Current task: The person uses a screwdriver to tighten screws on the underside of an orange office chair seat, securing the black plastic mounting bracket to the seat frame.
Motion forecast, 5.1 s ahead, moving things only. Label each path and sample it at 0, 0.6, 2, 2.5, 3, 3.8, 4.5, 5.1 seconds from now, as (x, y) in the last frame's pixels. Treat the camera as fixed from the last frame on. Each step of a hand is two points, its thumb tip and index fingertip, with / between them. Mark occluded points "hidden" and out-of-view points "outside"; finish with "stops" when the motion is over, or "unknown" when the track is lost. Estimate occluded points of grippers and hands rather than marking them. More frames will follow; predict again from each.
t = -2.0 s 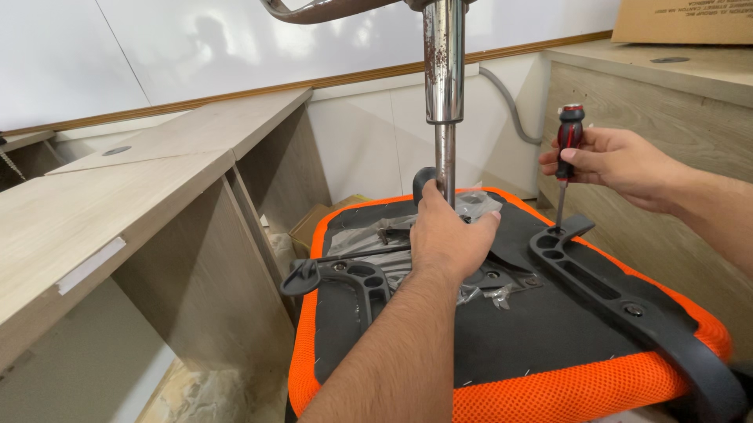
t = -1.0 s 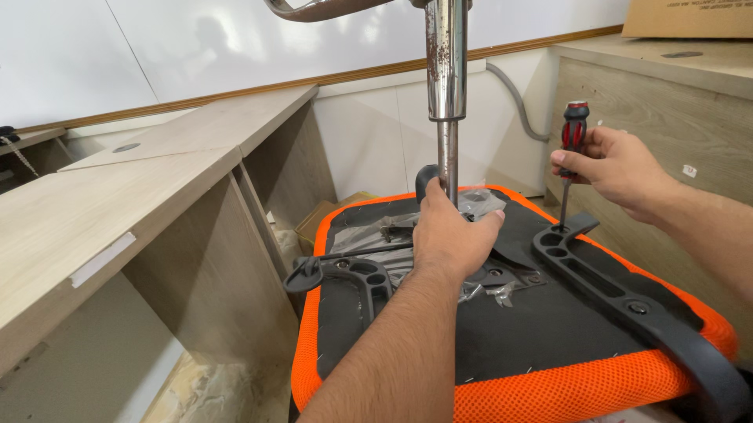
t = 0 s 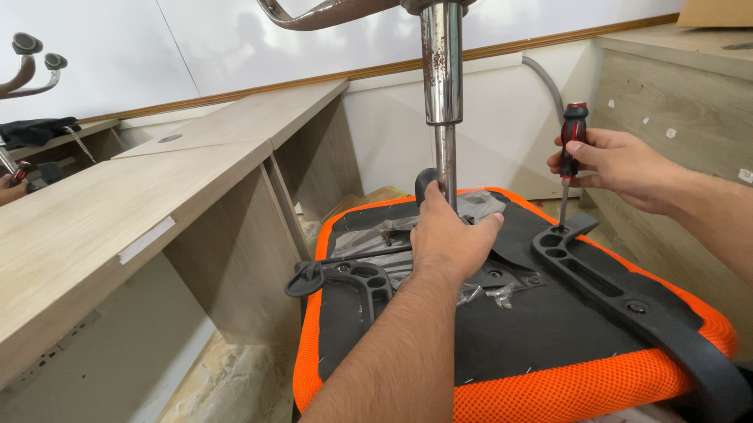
red and black screwdriver: (569, 159) (574, 158) (582, 168) (595, 171) (597, 172) (580, 190) (574, 186) (565, 183)
left hand: (498, 220)/(432, 183) (496, 220)/(432, 184) (469, 209)/(448, 199) (467, 213)/(449, 205) (468, 218)/(447, 206) (467, 251)/(424, 230) (459, 249)/(421, 253) (458, 247)/(420, 255)
right hand: (568, 143)/(555, 146) (573, 133)/(562, 135) (562, 116)/(585, 131) (595, 107)/(609, 129) (591, 93)/(609, 120) (563, 129)/(583, 151) (560, 129)/(580, 146) (544, 129)/(565, 143)

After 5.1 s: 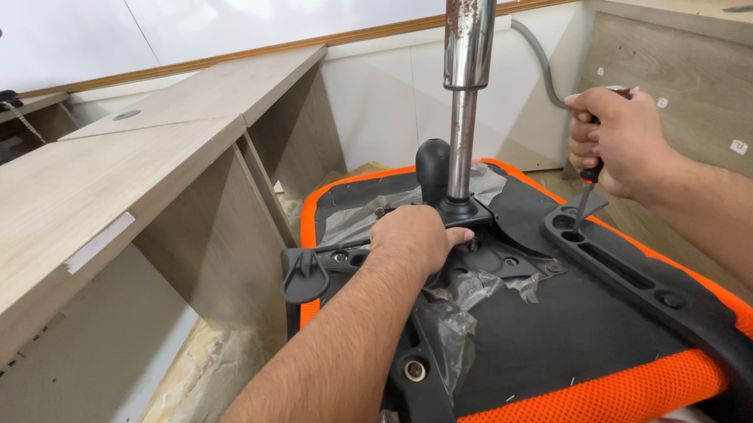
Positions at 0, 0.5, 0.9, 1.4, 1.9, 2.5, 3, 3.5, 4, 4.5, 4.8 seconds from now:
red and black screwdriver: (594, 163) (596, 160) (591, 163) (594, 167) (592, 145) (592, 151) (592, 150) (585, 150) (578, 152) (581, 151) (574, 152)
left hand: (471, 237)/(426, 245) (473, 233)/(424, 244) (474, 233)/(424, 248) (474, 239)/(426, 252) (470, 243)/(422, 260) (471, 241)/(425, 253) stops
right hand: (572, 100)/(597, 117) (575, 95)/(598, 111) (566, 100)/(590, 116) (574, 105)/(597, 121) (578, 86)/(597, 102) (580, 94)/(601, 110) (575, 98)/(596, 115) (564, 100)/(584, 112) (560, 92)/(564, 115) (575, 106)/(577, 110) (568, 133)/(558, 127)

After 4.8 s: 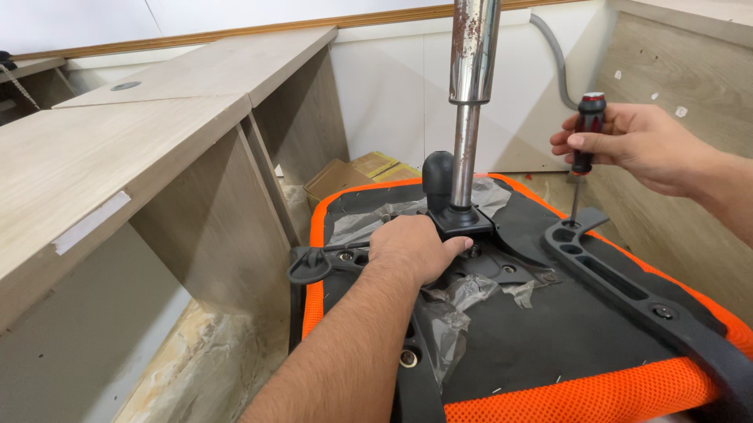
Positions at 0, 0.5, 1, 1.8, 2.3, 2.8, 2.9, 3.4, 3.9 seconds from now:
right hand: (579, 136)/(569, 128) (579, 153)/(575, 142) (576, 142)/(567, 138) (573, 147)/(582, 143) (577, 141)/(587, 136) (591, 141)/(610, 129) (586, 137)/(588, 130) (579, 140)/(584, 138) (588, 131)/(588, 132)

